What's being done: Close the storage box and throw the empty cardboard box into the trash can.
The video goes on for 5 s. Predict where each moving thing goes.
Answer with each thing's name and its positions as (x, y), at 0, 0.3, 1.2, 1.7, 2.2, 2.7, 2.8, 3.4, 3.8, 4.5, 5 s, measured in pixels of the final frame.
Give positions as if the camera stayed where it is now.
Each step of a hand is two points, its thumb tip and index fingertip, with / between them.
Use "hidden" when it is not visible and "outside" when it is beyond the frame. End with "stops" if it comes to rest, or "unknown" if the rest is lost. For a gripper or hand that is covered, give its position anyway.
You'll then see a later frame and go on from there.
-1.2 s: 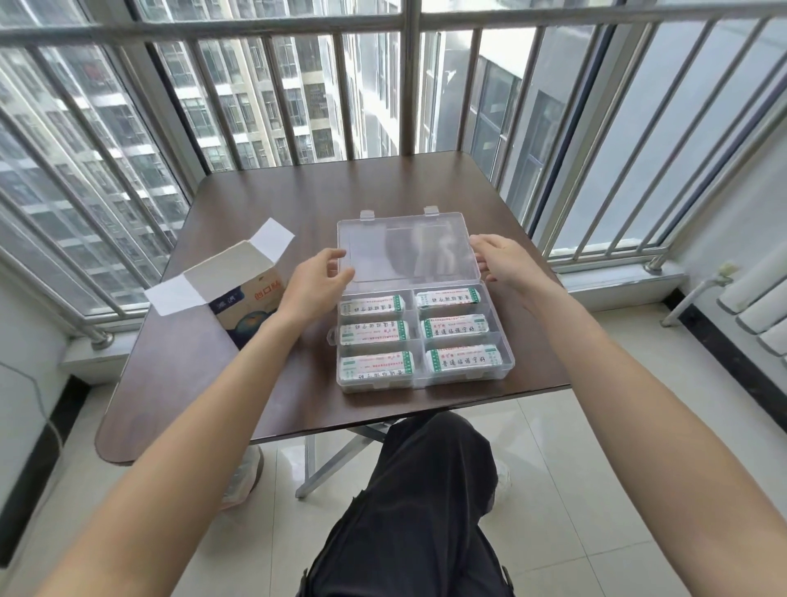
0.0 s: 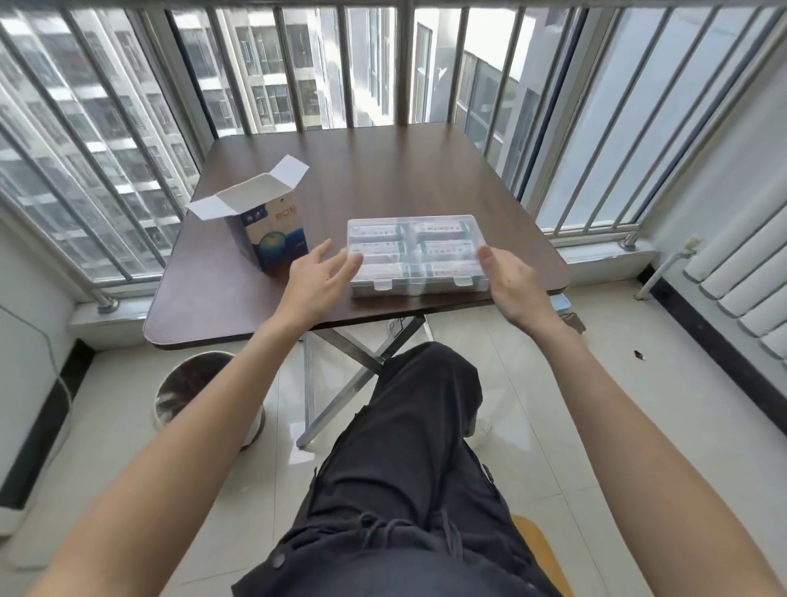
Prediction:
blue and white cardboard box: (261, 222) (261, 222) (261, 222) (261, 222) (261, 222) (261, 222) (261, 222) (261, 222) (266, 219) (9, 374) (151, 408)
left hand: (357, 253)/(351, 249) (358, 269)/(349, 247) (384, 290)/(395, 256) (381, 290)/(392, 260) (387, 292)/(397, 258) (389, 291)/(396, 259) (389, 289)/(394, 259) (322, 224)/(297, 173) (255, 238)/(196, 215) (29, 394)/outside (145, 423)/(111, 401)
right hand: (484, 246)/(471, 261) (469, 265)/(477, 251) (459, 292)/(449, 262) (456, 281)/(447, 263) (458, 291)/(450, 263) (455, 285)/(447, 261) (455, 285)/(446, 261) (377, 223)/(381, 184) (272, 211)/(308, 170) (12, 370)/(28, 331) (171, 417)/(172, 395)

